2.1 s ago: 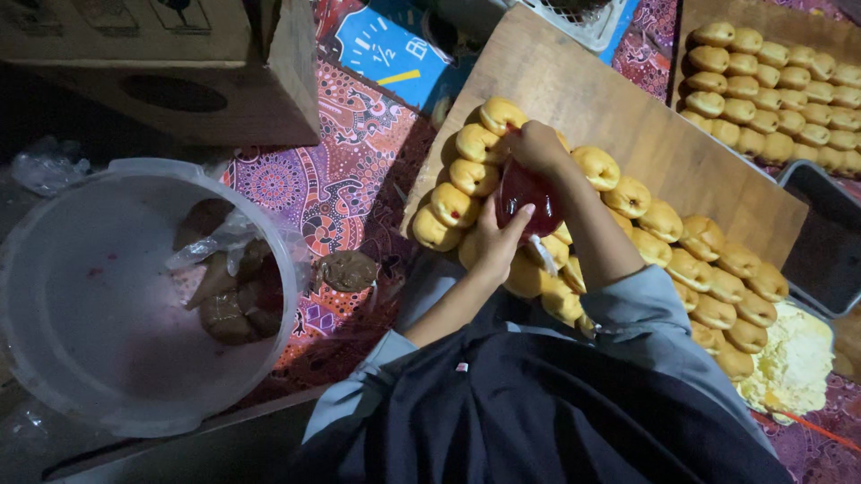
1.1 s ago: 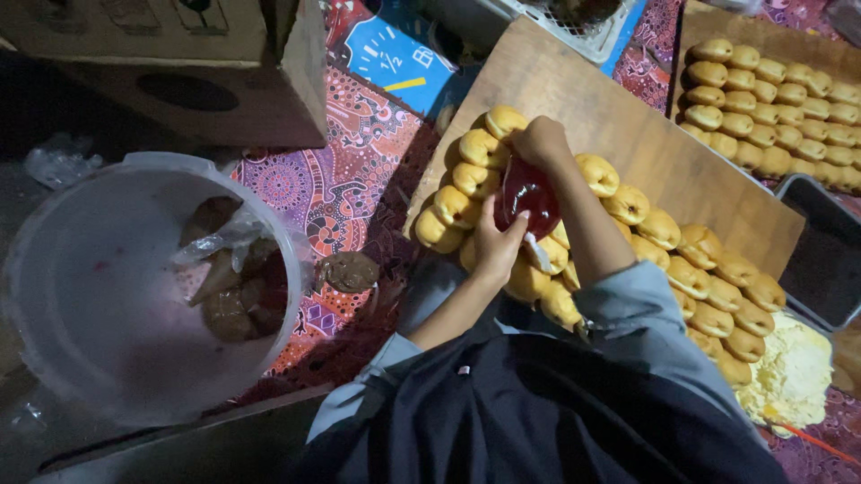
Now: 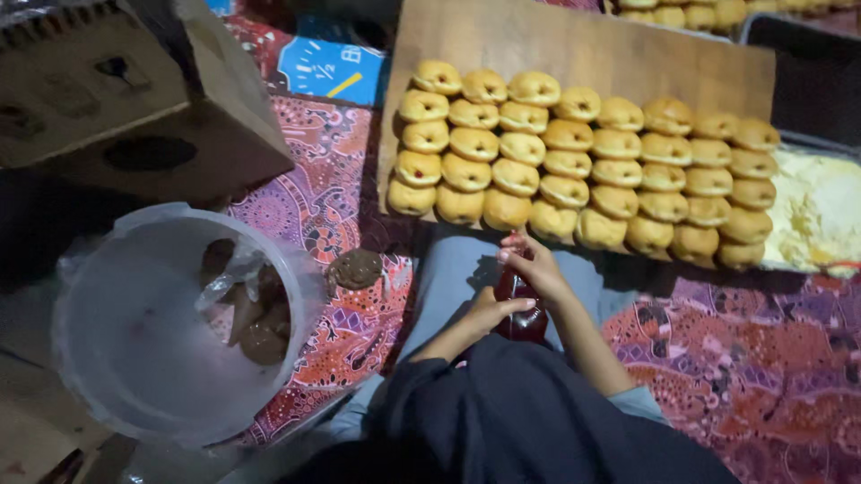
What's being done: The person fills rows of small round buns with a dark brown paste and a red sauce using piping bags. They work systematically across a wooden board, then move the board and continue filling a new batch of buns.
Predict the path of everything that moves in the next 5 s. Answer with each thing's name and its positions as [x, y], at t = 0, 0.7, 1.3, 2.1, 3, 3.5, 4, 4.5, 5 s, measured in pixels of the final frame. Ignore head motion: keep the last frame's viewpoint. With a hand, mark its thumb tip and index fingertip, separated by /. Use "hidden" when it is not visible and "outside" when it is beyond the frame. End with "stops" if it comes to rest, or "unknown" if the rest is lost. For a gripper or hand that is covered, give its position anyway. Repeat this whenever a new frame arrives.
piping bag of red sauce: [519, 298] [513, 307] [505, 302] [501, 292] [501, 298] [507, 303] [503, 294] stops
left hand: [529, 302]/[530, 295] [525, 309]/[525, 298] [520, 308]/[520, 299] [517, 301]/[514, 286] [516, 310]/[513, 296] [526, 313]/[519, 296] [522, 303]/[518, 286] [521, 299]/[519, 293] [524, 303]/[522, 292]
right hand: [503, 255]/[503, 246] [503, 247]/[504, 246] [505, 244]/[507, 244] [507, 238]/[503, 244] [508, 248]/[506, 246] [501, 255]/[505, 252] [504, 240]/[503, 246] [512, 232]/[509, 239] [518, 236]/[513, 240]

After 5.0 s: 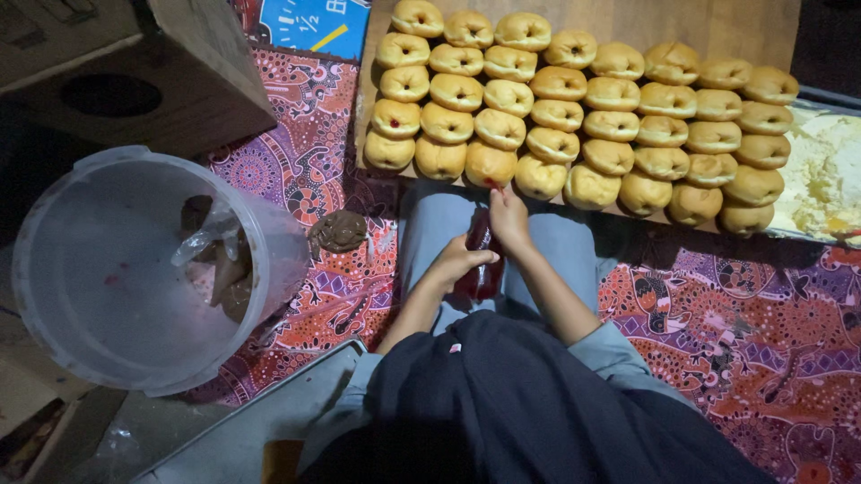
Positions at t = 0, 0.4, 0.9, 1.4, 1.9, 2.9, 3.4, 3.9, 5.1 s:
piping bag of red sauce: [482, 249] [502, 252] [525, 231] [525, 213] [523, 218] [549, 176] [547, 172] [548, 173] [558, 141]
left hand: [496, 257]/[496, 247] [516, 264]/[515, 252] [538, 233]/[534, 214] [536, 213]/[535, 200] [531, 207]/[530, 197] [560, 174]/[558, 158] [554, 162]/[554, 154] [556, 170]/[553, 157] [561, 121]/[564, 124]
right hand: [495, 189]/[492, 195] [494, 204]/[506, 204] [500, 167]/[517, 167] [505, 151]/[519, 162] [514, 140]/[515, 159] [518, 122]/[535, 127] [516, 110]/[524, 132] [523, 110]/[527, 130] [517, 83]/[537, 99]

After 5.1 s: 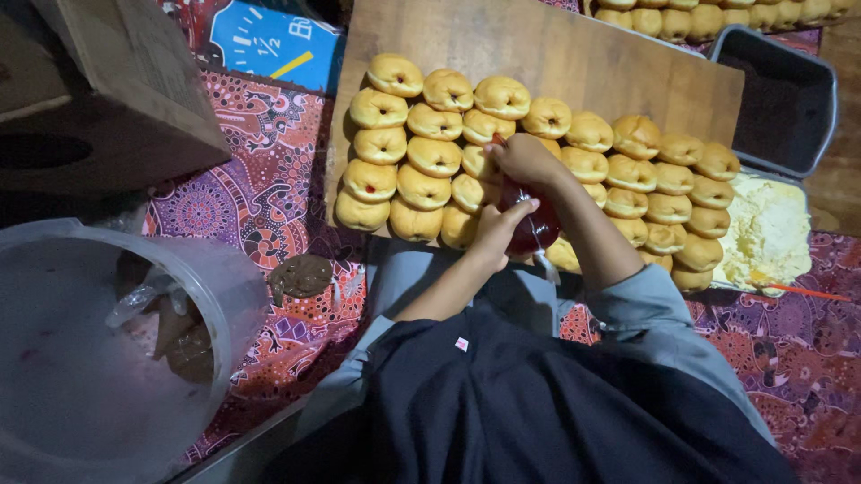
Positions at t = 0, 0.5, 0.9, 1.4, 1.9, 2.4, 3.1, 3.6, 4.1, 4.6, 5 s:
piping bag of red sauce: [527, 214] [528, 197] [555, 217] [547, 213] [544, 213] [544, 210] [562, 199] [558, 178] [557, 175] [557, 190] [567, 278]
left hand: [533, 203]/[535, 202] [534, 196]/[534, 194] [559, 222]/[549, 208] [554, 214]/[544, 212] [552, 210]/[545, 211] [550, 206]/[545, 199] [567, 199]/[566, 194] [561, 171]/[558, 167] [559, 168]/[561, 169] [566, 196]/[557, 184] [584, 294]/[567, 261]
right hand: [488, 148]/[506, 162] [494, 134]/[507, 147] [515, 165]/[531, 174] [495, 169]/[510, 167] [497, 160]/[518, 161] [499, 157]/[516, 167] [514, 149]/[528, 136] [511, 130]/[526, 133] [514, 112]/[525, 123] [523, 128]/[527, 140] [553, 224]/[560, 221]

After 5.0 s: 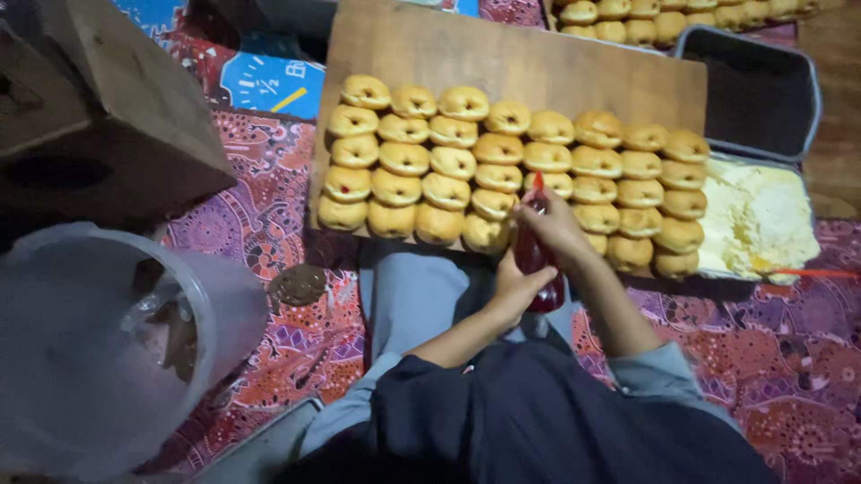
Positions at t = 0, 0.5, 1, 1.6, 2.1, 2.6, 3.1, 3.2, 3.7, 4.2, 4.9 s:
piping bag of red sauce: [537, 258] [528, 339] [518, 328] [510, 329] [509, 331] [530, 339] [556, 307] [557, 305] [559, 299] stops
left hand: [554, 270]/[536, 243] [547, 356]/[533, 333] [536, 343]/[527, 324] [523, 345]/[516, 324] [525, 353]/[517, 324] [544, 354]/[533, 320] [570, 316]/[560, 293] [569, 313]/[560, 292] [571, 304]/[563, 287] [568, 290]/[559, 274] [567, 300]/[556, 284]
right hand: [516, 208]/[523, 206] [522, 286]/[524, 285] [516, 273]/[516, 280] [521, 263]/[514, 274] [520, 263]/[509, 277] [530, 291]/[537, 286] [540, 249]/[548, 253] [540, 247]/[548, 251] [543, 238]/[549, 247] [545, 224]/[546, 239] [545, 232]/[549, 243]

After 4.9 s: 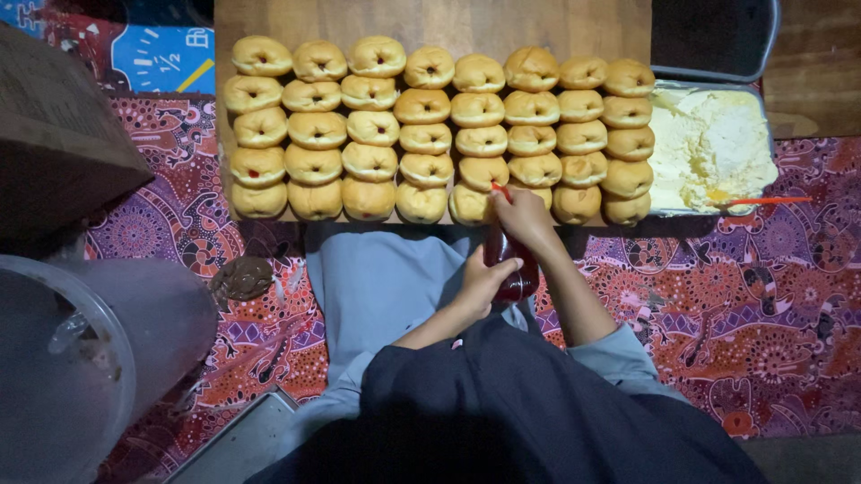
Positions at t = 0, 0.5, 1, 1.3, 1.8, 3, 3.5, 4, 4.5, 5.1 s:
piping bag of red sauce: [510, 255] [524, 247] [530, 224] [534, 219] [529, 216] [535, 224] [535, 225] [538, 228] [544, 223] [549, 190]
left hand: [518, 262]/[509, 246] [532, 254]/[525, 231] [538, 226]/[530, 206] [538, 220]/[530, 198] [529, 215]/[522, 194] [538, 223]/[530, 205] [539, 219]/[533, 207] [542, 230]/[535, 210] [555, 228]/[535, 199] [550, 187]/[539, 175]
right hand: [493, 192]/[502, 202] [500, 190]/[516, 188] [496, 169]/[513, 173] [497, 164]/[510, 176] [494, 152]/[502, 166] [491, 171]/[514, 173] [495, 165]/[513, 174] [496, 171]/[508, 177] [515, 160]/[519, 151] [490, 149]/[511, 150]

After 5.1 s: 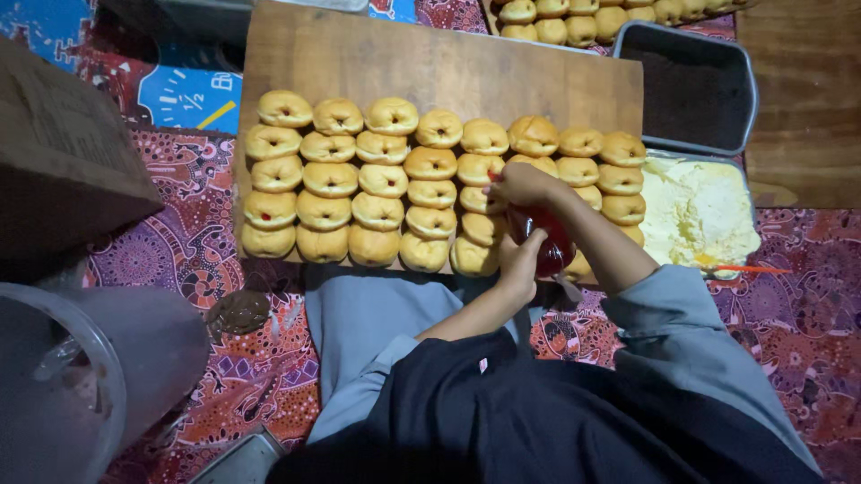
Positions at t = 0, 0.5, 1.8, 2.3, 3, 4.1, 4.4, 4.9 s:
piping bag of red sauce: [541, 234] [540, 231] [545, 209] [544, 204] [572, 315] [556, 337] [549, 335] [564, 343]
left hand: [543, 232]/[532, 220] [540, 227]/[534, 214] [543, 204]/[534, 188] [546, 193]/[539, 185] [590, 327]/[577, 298] [575, 341]/[556, 327] [568, 339]/[550, 323] [576, 350]/[564, 325]
right hand: [485, 193]/[505, 195] [483, 182]/[501, 191] [491, 166]/[511, 170] [494, 155]/[508, 162] [561, 259]/[567, 256] [552, 270]/[550, 280] [557, 268]/[549, 278] [552, 295]/[564, 297]

